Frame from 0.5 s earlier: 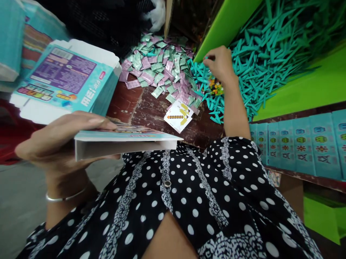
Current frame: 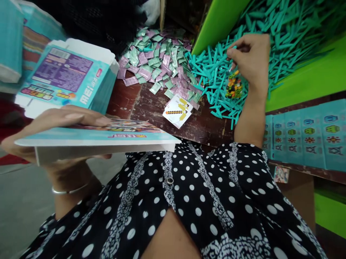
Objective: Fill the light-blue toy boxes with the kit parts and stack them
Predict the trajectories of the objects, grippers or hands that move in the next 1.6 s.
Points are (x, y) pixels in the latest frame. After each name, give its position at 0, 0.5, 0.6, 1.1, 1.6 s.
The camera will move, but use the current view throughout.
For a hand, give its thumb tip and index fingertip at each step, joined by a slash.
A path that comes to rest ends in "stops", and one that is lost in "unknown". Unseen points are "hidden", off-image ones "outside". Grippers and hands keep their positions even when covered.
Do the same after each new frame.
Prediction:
light-blue toy box: (103, 142) (138, 120) (143, 117) (150, 122) (158, 128)
small clear bag of colorful beads: (234, 86) (241, 113) (237, 119) (201, 98) hidden
teal plastic stick tool: hidden (219, 87) (209, 97) (152, 103) hidden
left hand: (116, 155)/(88, 115) (131, 129)/(116, 109) (135, 127)/(122, 106) (148, 117)/(142, 98) (156, 114)/(149, 97)
right hand: (228, 53)/(225, 52) (248, 62)/(243, 65) (234, 78)/(233, 80) (198, 0)/(195, 30) (141, 87)/(125, 64)

